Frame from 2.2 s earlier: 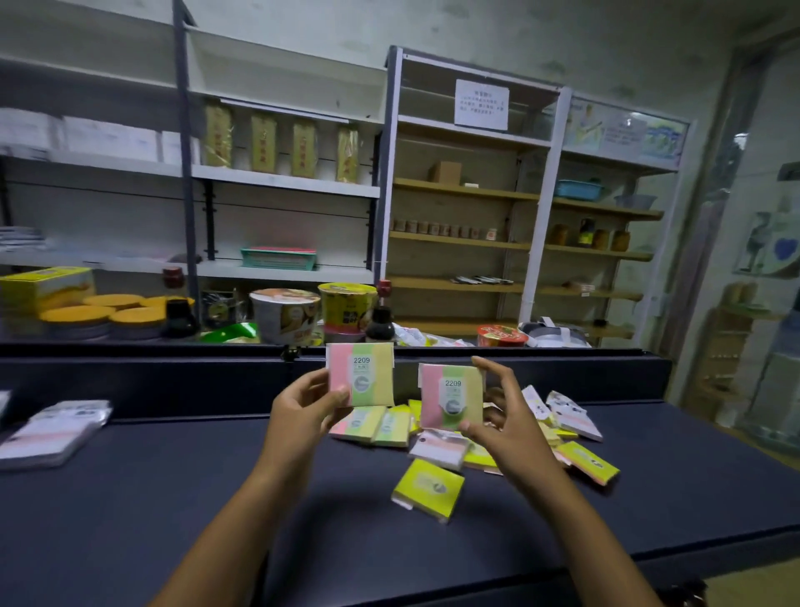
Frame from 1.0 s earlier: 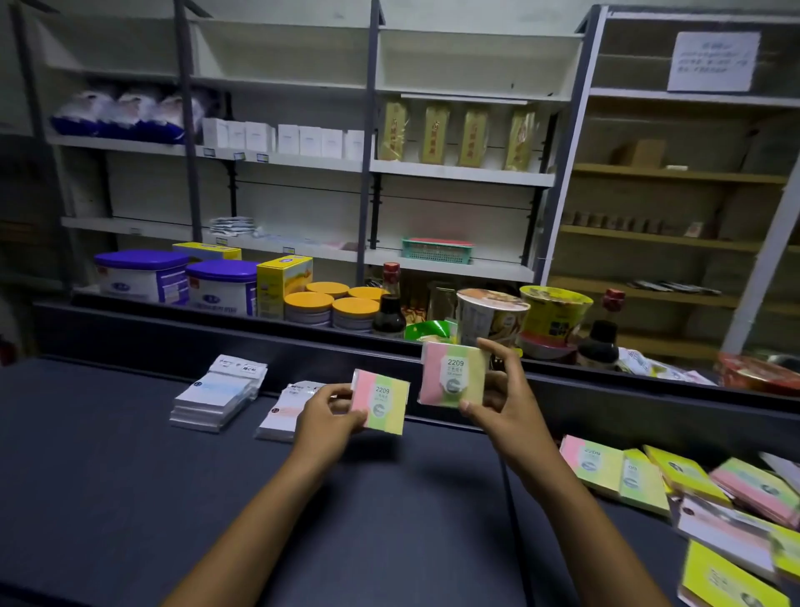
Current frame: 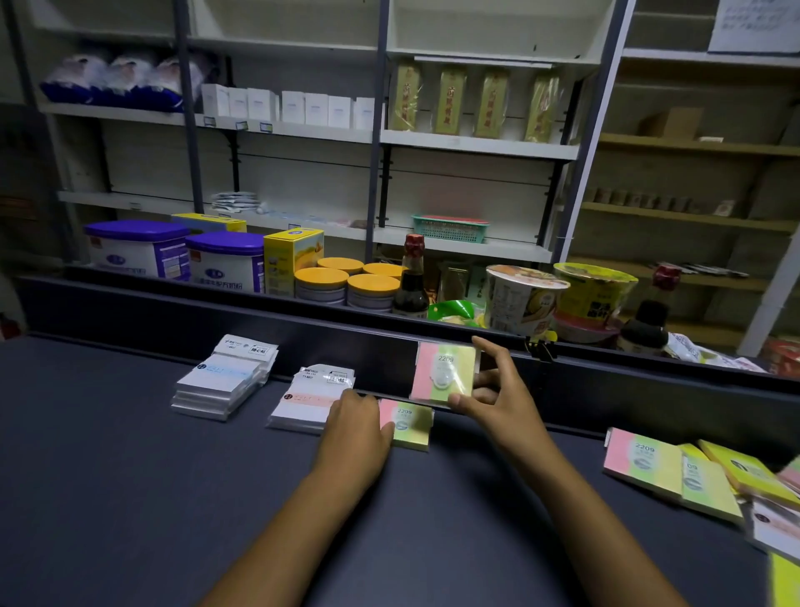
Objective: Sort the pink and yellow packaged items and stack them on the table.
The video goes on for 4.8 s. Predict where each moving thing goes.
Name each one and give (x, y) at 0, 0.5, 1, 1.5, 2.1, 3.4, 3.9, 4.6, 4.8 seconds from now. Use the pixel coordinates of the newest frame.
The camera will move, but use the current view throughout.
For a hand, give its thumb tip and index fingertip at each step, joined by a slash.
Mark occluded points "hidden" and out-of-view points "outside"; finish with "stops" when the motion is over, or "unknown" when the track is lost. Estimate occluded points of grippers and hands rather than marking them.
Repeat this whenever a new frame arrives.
pink-green-yellow sticky note pack: (444, 373) (407, 404) (403, 415) stops
left hand: (389, 415)/(374, 415) (366, 386)/(356, 372) (370, 390)/(357, 377) (420, 406)/(409, 389) (778, 488)/(733, 448) outside outside outside outside
right hand: (449, 395)/(471, 337) (414, 418)/(420, 395) (410, 429)/(415, 411) (478, 450)/(485, 414) outside outside outside outside outside

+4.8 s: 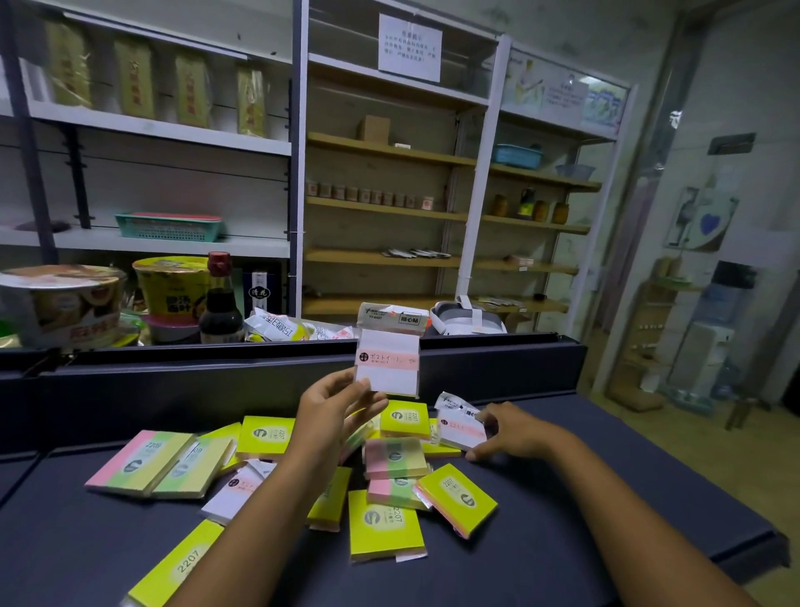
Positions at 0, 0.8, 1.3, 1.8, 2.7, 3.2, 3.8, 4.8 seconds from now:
white note pack with pink stripe: (389, 353) (359, 394) outside hidden hidden hidden outside outside
white note pack with pink stripe: (460, 423) (474, 413) (405, 525) outside hidden outside outside outside
left hand: (367, 381)/(368, 374) (328, 428)/(322, 416) outside unknown
right hand: (465, 457)/(476, 419) (487, 453)/(505, 398) outside/(473, 544) unknown

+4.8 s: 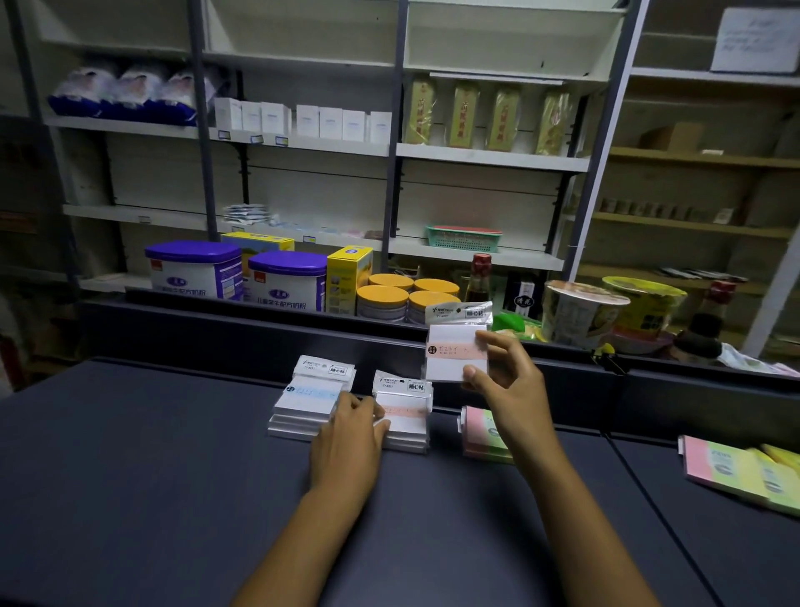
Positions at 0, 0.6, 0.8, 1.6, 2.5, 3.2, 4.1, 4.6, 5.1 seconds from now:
white note pack with pink stripe: (401, 404) (384, 417) (384, 417) hidden hidden hidden hidden hidden hidden
white note pack with pink stripe: (456, 343) (417, 380) (402, 396) (411, 403) stops
left hand: (387, 412)/(379, 405) (362, 402)/(355, 392) (361, 400)/(355, 390) (434, 401)/(428, 387) outside outside outside outside outside
right hand: (468, 370)/(476, 337) (422, 398)/(433, 366) (408, 408)/(417, 382) (506, 434)/(510, 403) outside outside outside outside outside

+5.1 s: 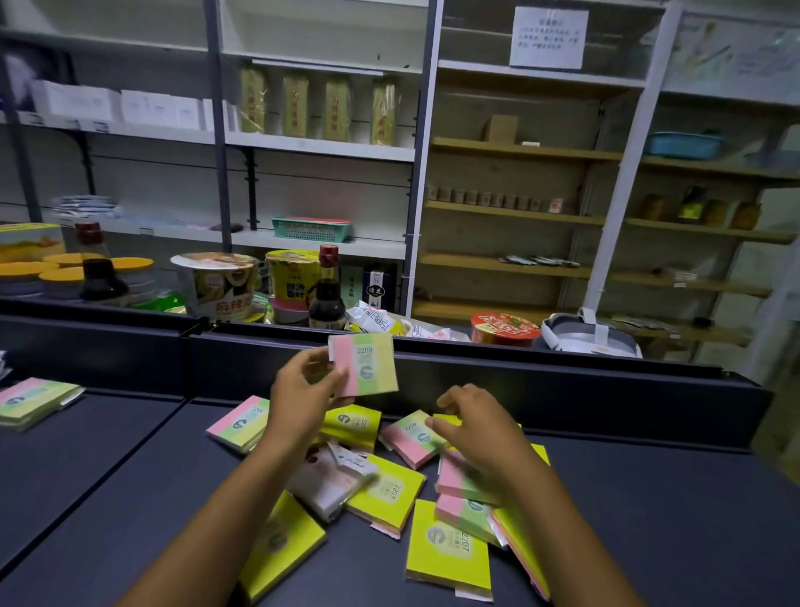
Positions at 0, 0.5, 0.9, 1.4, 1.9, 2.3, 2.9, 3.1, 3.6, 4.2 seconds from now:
pink-green-yellow sticky note pack: (364, 364) (359, 359) (342, 367) (226, 424) outside outside outside outside outside outside
pink-green-yellow sticky note pack: (415, 437) (414, 432) (420, 411) (325, 444) outside outside outside outside (20, 308) (43, 355)
left hand: (342, 371)/(337, 354) (335, 366)/(331, 348) (319, 375)/(315, 357) (192, 449)/(186, 403) outside outside outside outside outside/(7, 381) outside
right hand: (425, 415)/(437, 399) (408, 439)/(438, 414) (435, 406)/(444, 395) (379, 456)/(398, 427) (141, 477)/(153, 421) outside (8, 353)/outside (15, 344)/outside (16, 326)/(11, 291) (4, 364)/(7, 335)

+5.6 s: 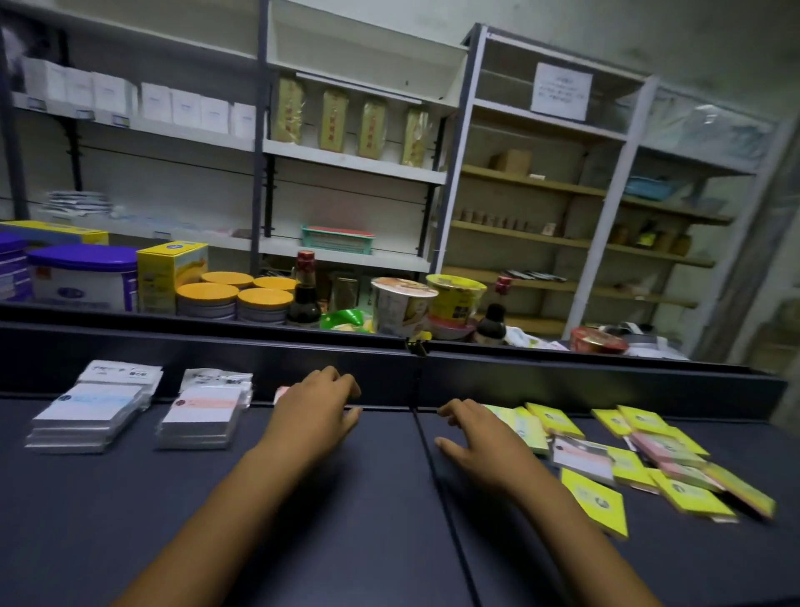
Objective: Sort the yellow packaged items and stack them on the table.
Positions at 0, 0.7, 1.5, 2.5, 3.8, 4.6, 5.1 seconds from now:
yellow sticky note pack: (644, 419) (644, 419) (644, 419) (648, 421) (641, 377) (636, 383) (603, 397)
yellow sticky note pack: (686, 441) (686, 441) (686, 441) (686, 441) (681, 437) (705, 420) (722, 419)
left hand: (363, 398)/(360, 383) (665, 499)/(641, 471) (680, 442)/(657, 425) (666, 420)/(640, 404) (664, 387)/(651, 384) (667, 397)/(646, 389) (623, 423)/(610, 403)
right hand: (434, 434)/(438, 411) (727, 541)/(721, 502) (755, 471)/(753, 453) (709, 418)/(702, 405) (695, 444)/(679, 418) (712, 443)/(710, 403) (726, 448)/(744, 402)

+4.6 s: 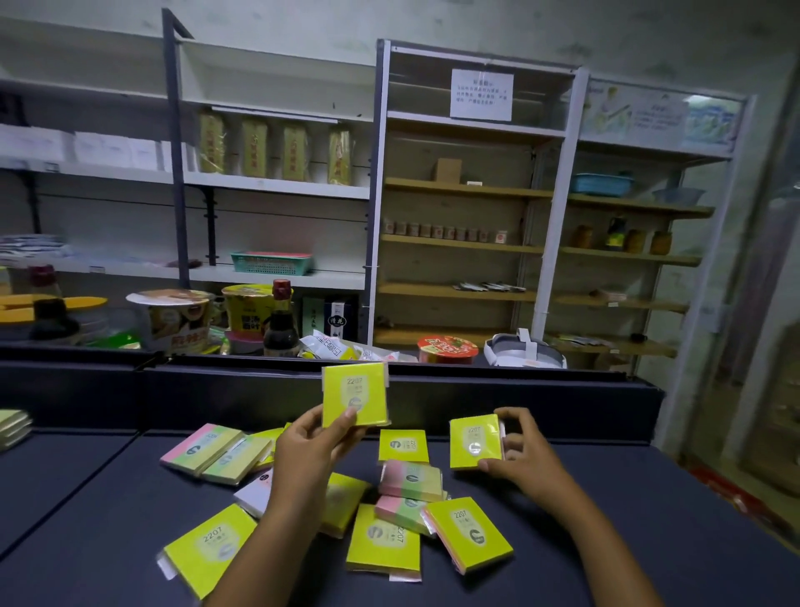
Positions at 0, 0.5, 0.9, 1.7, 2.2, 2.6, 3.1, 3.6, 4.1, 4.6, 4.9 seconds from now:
yellow sticky note pack: (355, 394) (234, 414) (60, 442) outside outside outside outside outside outside outside outside
yellow sticky note pack: (476, 441) (394, 438) (227, 470) outside outside outside outside outside outside outside outside
left hand: (354, 410)/(351, 402) (220, 445)/(213, 419) (41, 480)/(38, 437) outside outside outside outside outside outside outside outside
right hand: (480, 471)/(492, 419) (403, 477)/(429, 415) (237, 520)/(266, 443) outside outside outside outside outside outside outside outside

